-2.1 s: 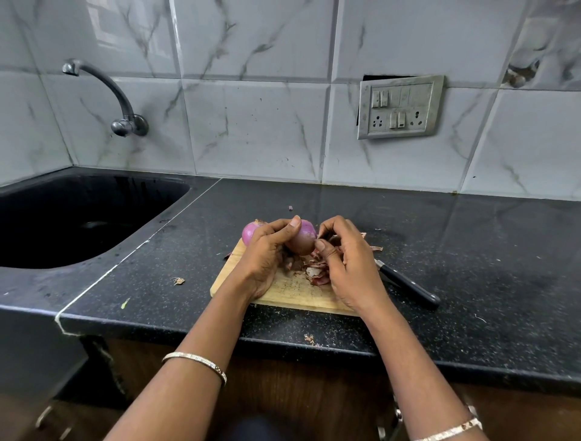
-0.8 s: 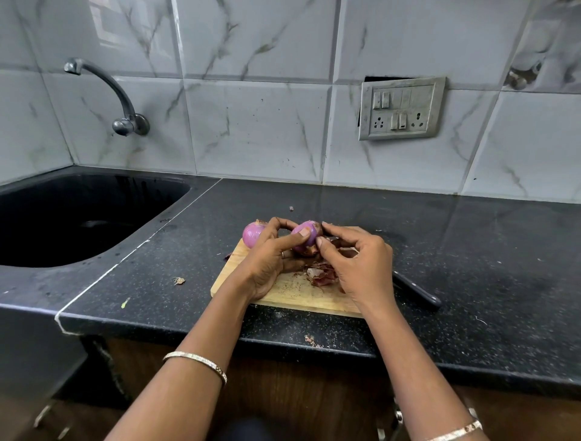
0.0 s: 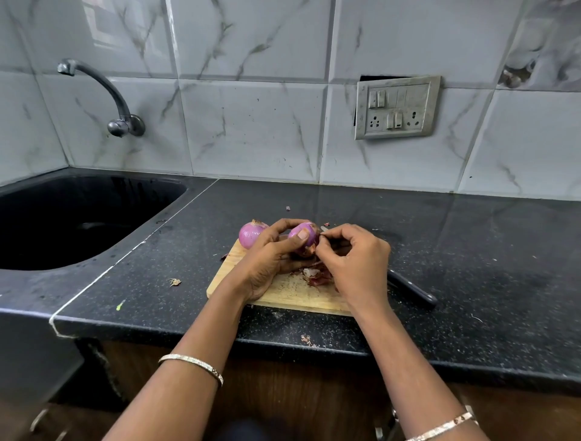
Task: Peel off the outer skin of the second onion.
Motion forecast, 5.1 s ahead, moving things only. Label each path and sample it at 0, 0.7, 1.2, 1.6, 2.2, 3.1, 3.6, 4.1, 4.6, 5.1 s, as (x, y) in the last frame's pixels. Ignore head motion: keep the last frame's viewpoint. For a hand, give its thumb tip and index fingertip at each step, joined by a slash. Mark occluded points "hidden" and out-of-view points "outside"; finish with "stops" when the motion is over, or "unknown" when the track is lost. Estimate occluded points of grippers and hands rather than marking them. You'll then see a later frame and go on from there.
left hand: (308, 233)/(312, 227) (308, 234)/(306, 227) (305, 230)/(312, 233) (303, 225)/(313, 235) (303, 225)/(315, 238) (307, 229)/(311, 237) (303, 228)/(317, 231) (292, 224)/(312, 224) (295, 228)/(313, 226) (310, 243)/(315, 231)
right hand: (322, 240)/(320, 239) (319, 239)/(318, 240) (331, 237)/(331, 236) (315, 233)/(320, 217) (324, 237)/(321, 226) (324, 241)/(324, 242) (334, 236)/(334, 235) (339, 236)/(340, 236) (323, 232)/(321, 229) (336, 232)/(333, 233)

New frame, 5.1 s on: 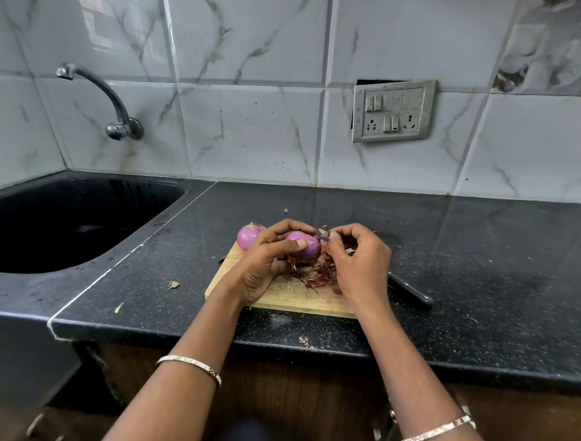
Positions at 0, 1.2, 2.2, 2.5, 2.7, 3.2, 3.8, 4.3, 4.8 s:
left hand: (308, 245)/(313, 233) (296, 227)/(304, 233) (302, 232)/(299, 233) (303, 232)/(300, 233) (298, 227)/(297, 231) (294, 222)/(301, 230) (295, 219)/(306, 239) stops
right hand: (333, 234)/(330, 235) (326, 238)/(323, 227) (314, 250)/(313, 227) (318, 249)/(314, 228) (323, 242)/(319, 231) (325, 238)/(323, 236) (313, 235)/(315, 222) (311, 237)/(317, 228) (312, 238)/(318, 230)

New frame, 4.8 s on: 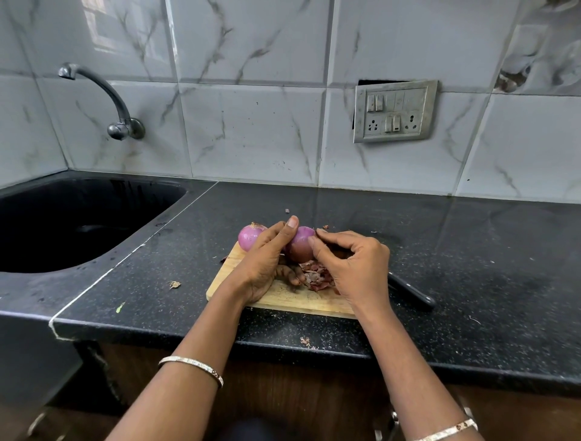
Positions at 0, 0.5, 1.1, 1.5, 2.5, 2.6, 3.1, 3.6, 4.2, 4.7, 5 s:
left hand: (299, 219)/(305, 237) (300, 221)/(305, 239) (305, 224)/(312, 236) (311, 239)/(311, 235) (310, 245)/(314, 233) (309, 244)/(314, 234) (309, 242)/(314, 236) (299, 251)/(314, 232) (298, 251)/(314, 232) (297, 250)/(313, 231) (304, 247)/(318, 230)
right hand: (313, 239)/(319, 231) (320, 239)/(321, 232) (328, 241)/(327, 241) (334, 234)/(333, 234) (331, 228)/(330, 232) (338, 227)/(336, 231) (321, 231)/(319, 230) (324, 233)/(322, 235) (321, 238)/(319, 234) (320, 235)/(319, 237) (325, 233)/(323, 235)

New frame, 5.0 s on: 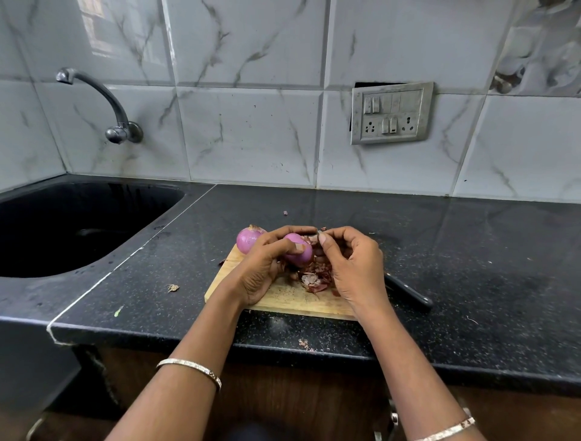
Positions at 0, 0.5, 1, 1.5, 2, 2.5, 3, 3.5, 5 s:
left hand: (302, 250)/(315, 232) (302, 232)/(302, 232) (299, 228)/(312, 235) (305, 235)/(314, 237) (305, 235)/(314, 236) (296, 231)/(310, 234) (293, 232)/(308, 236) (301, 232)/(308, 240) (278, 234)/(301, 237)
right hand: (322, 235)/(321, 237) (324, 238)/(320, 233) (317, 238)/(317, 227) (316, 237)/(321, 228) (326, 239)/(320, 232) (337, 237)/(334, 237) (323, 232)/(322, 231) (316, 241)/(317, 231) (327, 244)/(327, 238)

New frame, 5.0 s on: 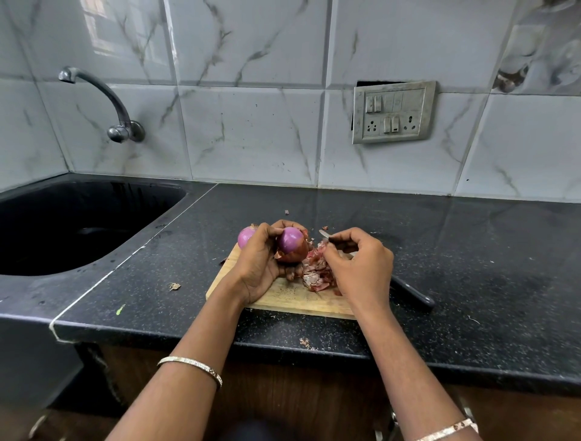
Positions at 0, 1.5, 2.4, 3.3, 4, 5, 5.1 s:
partly peeled red onion: (291, 244) (309, 240) (302, 236) (302, 241) stops
left hand: (279, 233)/(303, 236) (309, 235)/(312, 232) (304, 233)/(305, 226) (294, 229)/(310, 232) (286, 226)/(307, 236) stops
right hand: (328, 244)/(328, 238) (315, 247)/(323, 220) (318, 239)/(319, 241) (334, 241)/(333, 243) (329, 238)/(335, 230) (327, 233)/(332, 221) (317, 234)/(323, 223)

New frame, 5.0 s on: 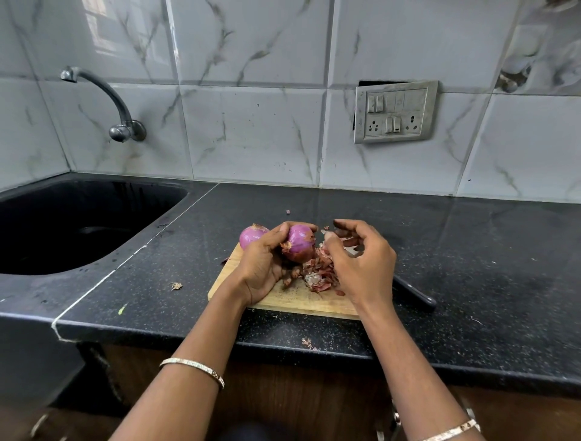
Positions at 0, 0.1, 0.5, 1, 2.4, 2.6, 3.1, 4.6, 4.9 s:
left hand: (288, 225)/(313, 233) (289, 226)/(312, 235) (292, 228)/(311, 236) (292, 227)/(311, 237) (298, 226)/(312, 231) stops
right hand: (330, 233)/(334, 221) (319, 234)/(325, 223) (315, 239)/(317, 231) (321, 242)/(318, 229) (300, 250)/(306, 233) (305, 247)/(308, 238) (312, 247)/(309, 242) (318, 242)/(317, 232) (312, 241)/(316, 232)

